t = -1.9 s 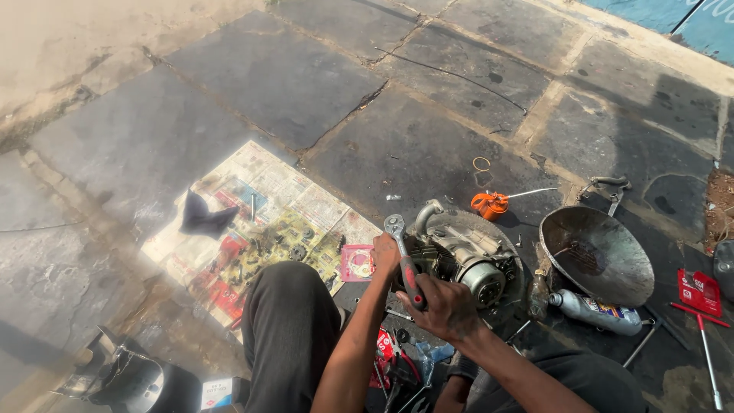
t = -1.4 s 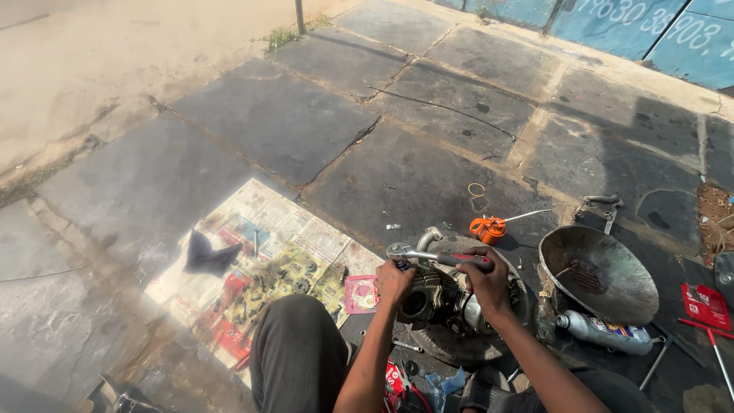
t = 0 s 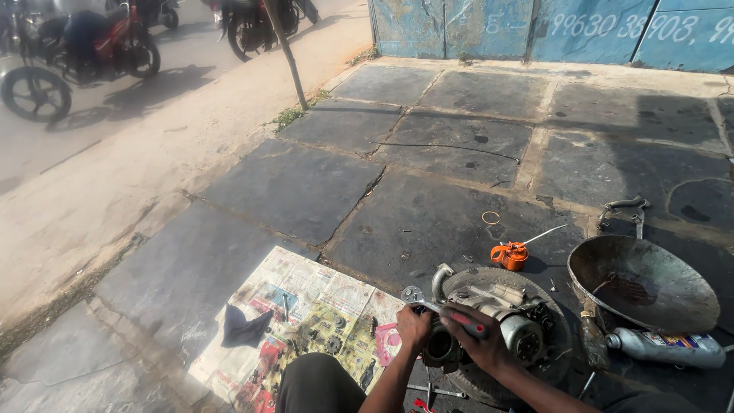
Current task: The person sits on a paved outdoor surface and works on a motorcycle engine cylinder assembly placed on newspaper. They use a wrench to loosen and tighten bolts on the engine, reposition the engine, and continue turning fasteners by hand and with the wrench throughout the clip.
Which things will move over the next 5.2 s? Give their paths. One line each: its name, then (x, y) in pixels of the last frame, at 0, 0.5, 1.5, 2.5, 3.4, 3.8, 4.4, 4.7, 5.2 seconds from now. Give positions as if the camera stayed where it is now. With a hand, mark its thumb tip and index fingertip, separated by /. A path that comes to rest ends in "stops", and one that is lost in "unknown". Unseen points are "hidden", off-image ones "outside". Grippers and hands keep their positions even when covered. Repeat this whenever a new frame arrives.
ratchet wrench with red and black handle: (445, 312) (458, 290) (443, 326) (459, 292) (458, 283) (435, 317) (436, 314) (445, 305) (460, 289)
right hand: (448, 321)/(448, 309) (471, 284)/(469, 294) (434, 338)/(445, 317) (464, 288)/(468, 294) (473, 273)/(479, 278) (432, 340)/(445, 319) (441, 328)/(458, 316) (446, 318)/(457, 305) (475, 286)/(489, 287)

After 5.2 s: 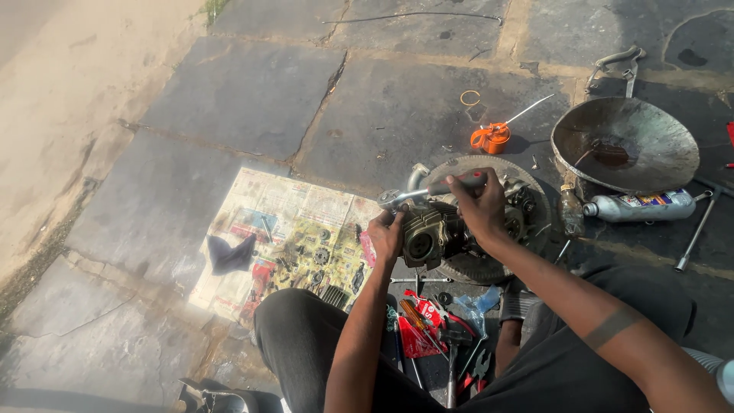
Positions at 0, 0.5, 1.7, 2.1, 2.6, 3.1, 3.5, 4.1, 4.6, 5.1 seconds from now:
ratchet wrench with red and black handle: (434, 189) (427, 207) (387, 241) (358, 237) (385, 209) (410, 188) (374, 211) (376, 268) (436, 200) (427, 219)
left hand: (402, 209)/(399, 208) (399, 216)/(401, 211) (399, 210)/(400, 213) (410, 215)/(404, 213) (415, 220)/(407, 215) (407, 226)/(398, 220) (408, 227)/(403, 225) (407, 230)/(405, 231) (406, 222)/(404, 220) (406, 222)/(405, 220)
right hand: (449, 183)/(464, 182) (438, 215)/(451, 201) (388, 280)/(385, 264) (332, 279)/(332, 265) (380, 196)/(362, 186) (397, 183)/(405, 176) (376, 210)/(361, 205) (385, 269)/(361, 271) (448, 212)/(441, 194) (432, 232)/(433, 212)

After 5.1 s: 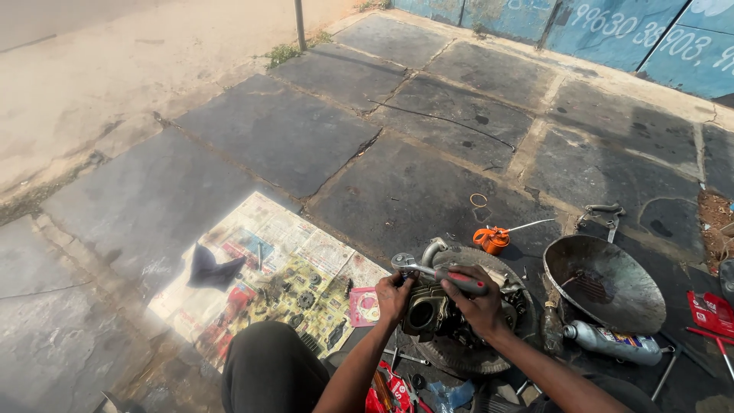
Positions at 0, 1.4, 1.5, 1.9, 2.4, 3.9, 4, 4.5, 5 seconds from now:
ratchet wrench with red and black handle: (440, 274) (436, 267) (436, 269) (441, 266) (441, 268) (433, 274) (423, 292) (416, 294) (444, 256)
left hand: (414, 275)/(410, 274) (410, 273)/(407, 273) (410, 274)/(406, 273) (410, 272)/(404, 271) (414, 273)/(406, 271) (410, 272)/(405, 271) (408, 275)/(403, 274) (400, 281)/(400, 284) (406, 274)/(405, 275)
right hand: (443, 286)/(446, 270) (451, 279)/(461, 264) (446, 282)/(451, 269) (401, 260)/(416, 264) (415, 253)/(420, 263) (446, 299)/(456, 273) (424, 322)/(430, 293) (408, 330)/(413, 315) (465, 263)/(469, 251)

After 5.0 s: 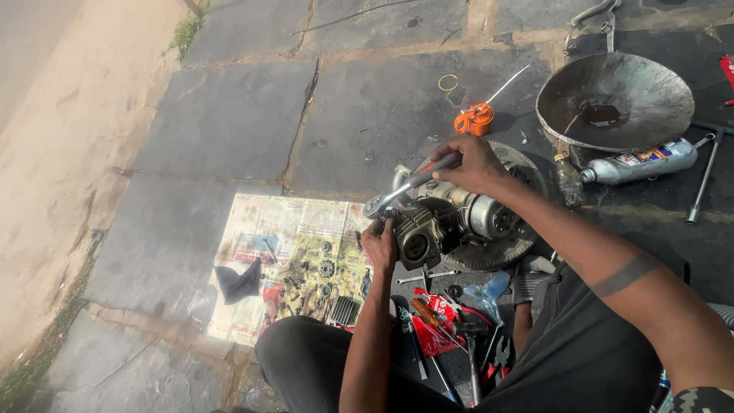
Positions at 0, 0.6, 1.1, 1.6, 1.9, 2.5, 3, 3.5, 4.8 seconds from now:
ratchet wrench with red and black handle: (413, 184) (414, 170) (401, 212) (406, 212) (420, 174) (415, 169) (421, 184) (410, 217) (401, 240)
right hand: (436, 180)/(436, 166) (439, 151)/(442, 143) (426, 224)/(420, 203) (444, 230)/(424, 211) (460, 165)/(450, 149) (446, 143)/(442, 131) (458, 171)/(457, 154) (440, 229)/(438, 205) (419, 263)/(417, 238)

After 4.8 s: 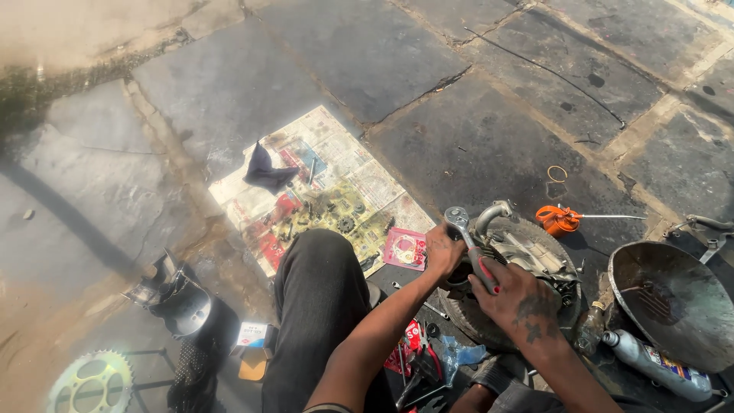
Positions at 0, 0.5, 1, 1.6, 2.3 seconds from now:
ratchet wrench with red and black handle: (473, 251) (516, 232) (517, 228) (499, 242) (482, 248)
right hand: (473, 281)/(485, 260) (541, 252)/(559, 235) (547, 248)/(560, 232) (509, 273)/(525, 255) (469, 276)/(493, 263)

